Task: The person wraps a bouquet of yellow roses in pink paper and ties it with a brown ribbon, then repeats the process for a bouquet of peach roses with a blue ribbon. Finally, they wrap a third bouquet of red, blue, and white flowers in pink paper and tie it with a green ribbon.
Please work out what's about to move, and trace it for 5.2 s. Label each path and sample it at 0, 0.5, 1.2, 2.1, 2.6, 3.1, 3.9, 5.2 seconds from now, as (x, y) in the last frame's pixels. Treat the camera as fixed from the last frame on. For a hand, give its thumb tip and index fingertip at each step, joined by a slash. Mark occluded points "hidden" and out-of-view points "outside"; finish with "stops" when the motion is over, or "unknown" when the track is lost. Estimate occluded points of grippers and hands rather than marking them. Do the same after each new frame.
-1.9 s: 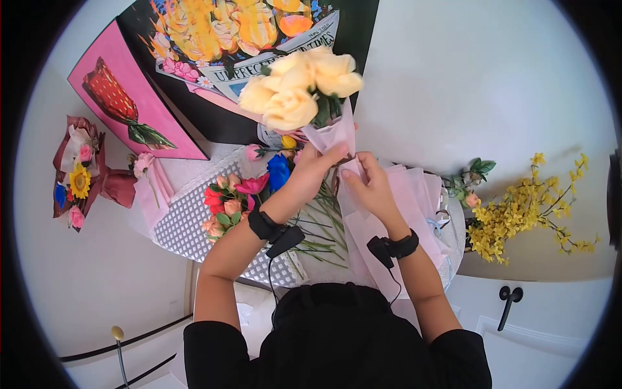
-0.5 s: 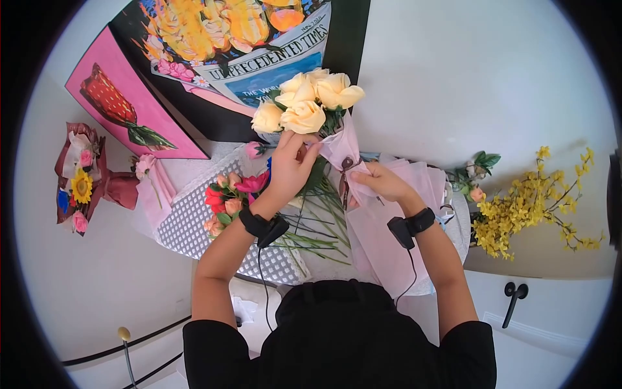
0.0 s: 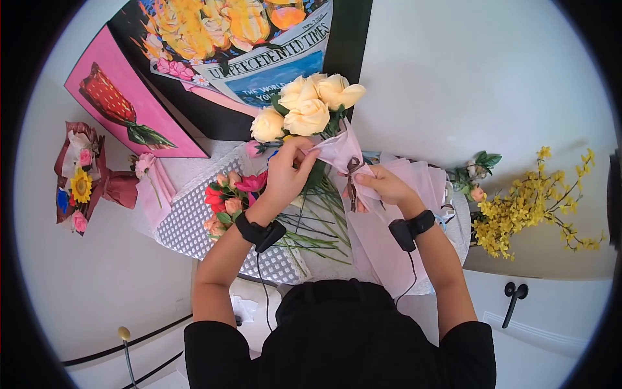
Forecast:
yellow rose bouquet in pink wrap: (328, 138) (322, 146) (328, 157) (293, 140) (168, 167) (168, 186) (219, 205) (222, 215)
bunch of peach roses: (231, 207) (231, 207) (231, 207) (231, 207) (239, 212) (241, 192) (258, 163) (258, 170)
magenta flower with long stem: (253, 184) (253, 184) (253, 184) (253, 184) (240, 194) (254, 182) (281, 146) (286, 154)
bunch of red roses: (215, 199) (215, 199) (215, 199) (215, 199) (216, 224) (216, 198) (222, 177) (229, 177)
blue rose stem: (271, 159) (271, 159) (271, 159) (271, 159) (271, 159) (271, 159) (287, 161) hidden
left hand: (316, 154)/(314, 143) (326, 167)/(322, 162) (329, 174)/(323, 180) (304, 148)/(302, 134) (167, 158)/(168, 151) (164, 178)/(167, 171) (192, 191)/(179, 208) (216, 189)/(218, 184)
right hand: (357, 177)/(346, 182) (353, 182)/(347, 190) (359, 195)/(355, 200) (335, 187)/(329, 189) (238, 194)/(238, 189) (240, 224)/(223, 218) (254, 203)/(236, 191) (259, 232)/(252, 220)

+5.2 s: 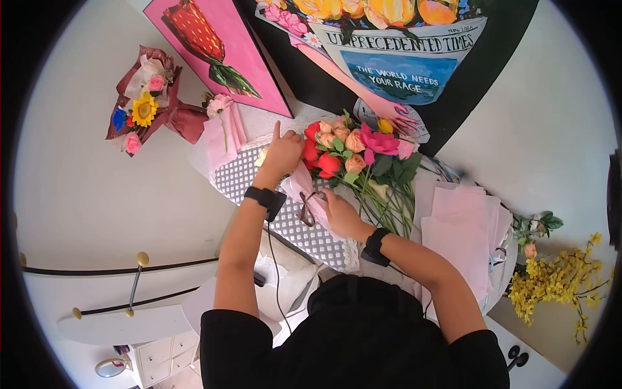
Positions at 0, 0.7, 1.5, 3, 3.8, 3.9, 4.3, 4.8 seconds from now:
bunch of peach roses: (342, 148) (342, 148) (358, 145) (391, 139) (454, 131) (453, 131) (436, 132) (415, 140)
bunch of red roses: (317, 151) (317, 151) (317, 151) (341, 155) (318, 145) stops
blue rose stem: hidden hidden hidden (364, 166) (371, 154) (366, 159) stops
left hand: (296, 153)/(299, 149) (301, 177)/(304, 177) (382, 146)/(383, 139) (383, 106)/(383, 100) (368, 159)/(367, 136) (340, 136)/(335, 125) (348, 135)/(331, 132) (340, 134)/(333, 129)
right hand: (325, 209)/(322, 195) (330, 206)/(333, 202) (403, 174)/(406, 175) (381, 154)/(378, 150) (440, 144)/(436, 132) (445, 150)/(442, 135) (427, 148)/(432, 133) (414, 153)/(423, 143)

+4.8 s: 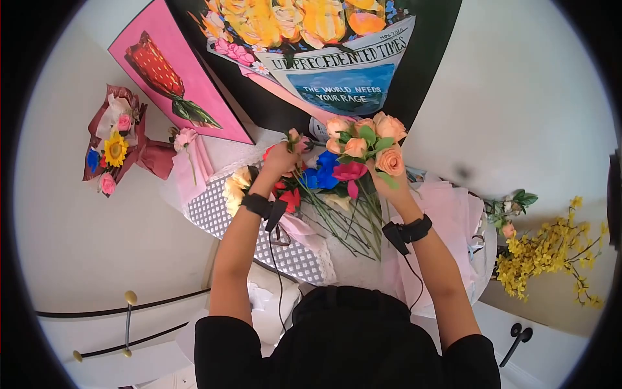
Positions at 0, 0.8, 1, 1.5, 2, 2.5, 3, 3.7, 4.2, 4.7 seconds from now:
bunch of peach roses: (369, 148) (389, 130) (397, 136) (418, 140) (431, 152) (447, 140) (447, 143) (437, 138) (444, 137) (455, 140)
magenta flower with long stem: (350, 174) (350, 174) (350, 174) (350, 174) (350, 174) (350, 174) (350, 174) (333, 228) (342, 257) (342, 257)
single pale peach rosebud stem: hidden hidden hidden hidden hidden (335, 153) (336, 153) (326, 124) (319, 125) (312, 126)
left hand: (298, 154)/(292, 150) (360, 136)/(365, 134) (374, 149)/(377, 138) (405, 131)/(400, 113) (410, 150)/(407, 120) (333, 162)/(326, 154) (340, 163)/(339, 152) (331, 137)/(329, 116) (342, 125)/(338, 98) (402, 127)/(401, 108)
right hand: (367, 161)/(375, 150) (396, 156)/(383, 128) (399, 154)/(398, 126) (414, 167)/(409, 142) (422, 169)/(417, 149) (427, 155)/(420, 141) (422, 151)/(419, 145) (418, 155)/(411, 151) (424, 153)/(415, 151) (435, 137)/(433, 128)

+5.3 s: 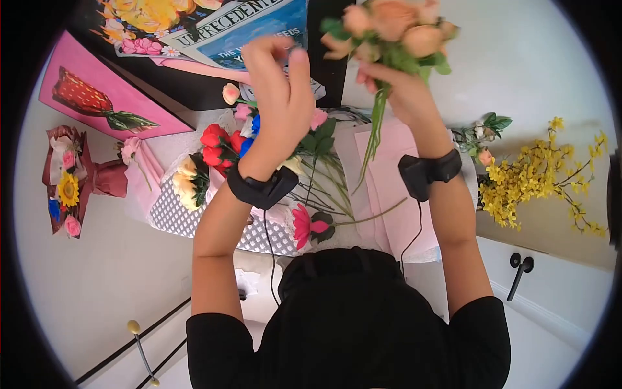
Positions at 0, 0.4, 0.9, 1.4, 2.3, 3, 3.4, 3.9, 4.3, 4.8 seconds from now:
bunch of peach roses: (394, 47) (426, 41) (528, 59) (486, 89) (454, 109) (433, 123) (437, 128) (390, 138) (391, 132) (391, 143)
pink wrapping paper sheet: (393, 185) (393, 185) (393, 185) (408, 183) (407, 173) (392, 175) (386, 177) (380, 189) (380, 188) (381, 196)
magenta flower with long stem: (304, 226) (304, 239) (226, 87) (228, 108) stops
left hand: (308, 56)/(309, 52) (350, 225)/(346, 220) (278, 125)/(281, 123) (368, 157)/(369, 148) (363, 123)/(366, 122) (371, 144)/(372, 135) (363, 158)/(379, 146) (371, 167)/(381, 160) (367, 163)/(376, 154) (366, 162)/(360, 165)
right hand: (363, 66)/(356, 62) (392, 61)/(378, 58) (493, 60)/(484, 65) (461, 103)/(461, 114) (432, 126)/(429, 129) (419, 137)/(415, 137) (425, 137)/(418, 137) (385, 154)/(385, 151) (386, 155)/(388, 153) (388, 162)/(391, 152)

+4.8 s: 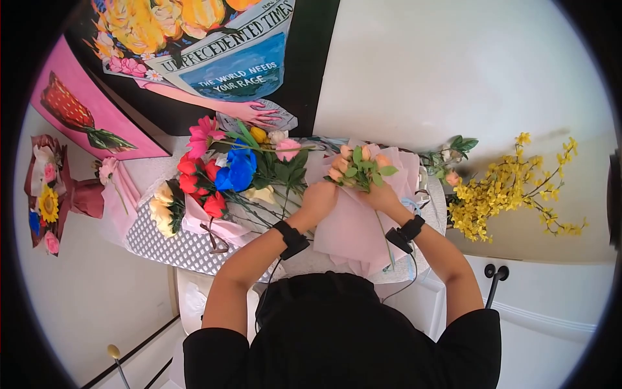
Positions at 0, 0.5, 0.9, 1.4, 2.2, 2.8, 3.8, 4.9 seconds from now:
bunch of peach roses: (360, 171) (350, 175) (354, 169) (353, 169) (349, 165) (343, 167) (339, 164) (335, 163)
pink wrapping paper sheet: (352, 222) (355, 224) (368, 213) (372, 211) (380, 201) (379, 202) (369, 201) (379, 205)
left hand: (336, 190)/(330, 192) (340, 212)/(337, 220) (368, 188)/(374, 197) (383, 207)/(391, 198) (375, 178)/(370, 173) (368, 218)/(380, 201) (359, 200)/(363, 181) (332, 191)/(353, 187)
right hand: (358, 189)/(360, 179) (350, 198)/(356, 184) (371, 190)/(363, 185) (393, 198)/(386, 196) (392, 207)/(395, 207) (386, 187)/(395, 179) (367, 197)/(367, 183) (386, 225)/(385, 218)

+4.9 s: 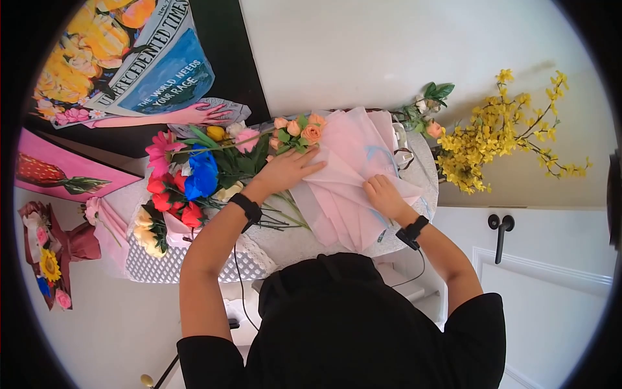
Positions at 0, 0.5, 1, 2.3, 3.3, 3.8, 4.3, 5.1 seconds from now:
bunch of peach roses: (297, 141) (295, 139) (292, 138) (280, 144) (280, 144) (280, 144) (280, 144) (288, 120)
pink wrapping paper sheet: (345, 180) (344, 177) (344, 173) (337, 176) (339, 175) (334, 177) (330, 172) (333, 167)
left hand: (303, 171)/(324, 162) (295, 169)/(323, 159) (290, 172)/(318, 166) (299, 186)/(301, 180) (308, 187)/(310, 182) (303, 188)/(304, 182) (305, 197)/(308, 182) (301, 162)/(306, 160)
right hand: (370, 194)/(366, 187) (370, 199)/(373, 194) (373, 189)/(371, 182) (334, 186)/(321, 174) (371, 196)/(363, 180) (341, 181)/(326, 162) (344, 172)/(328, 150) (351, 181)/(320, 167)

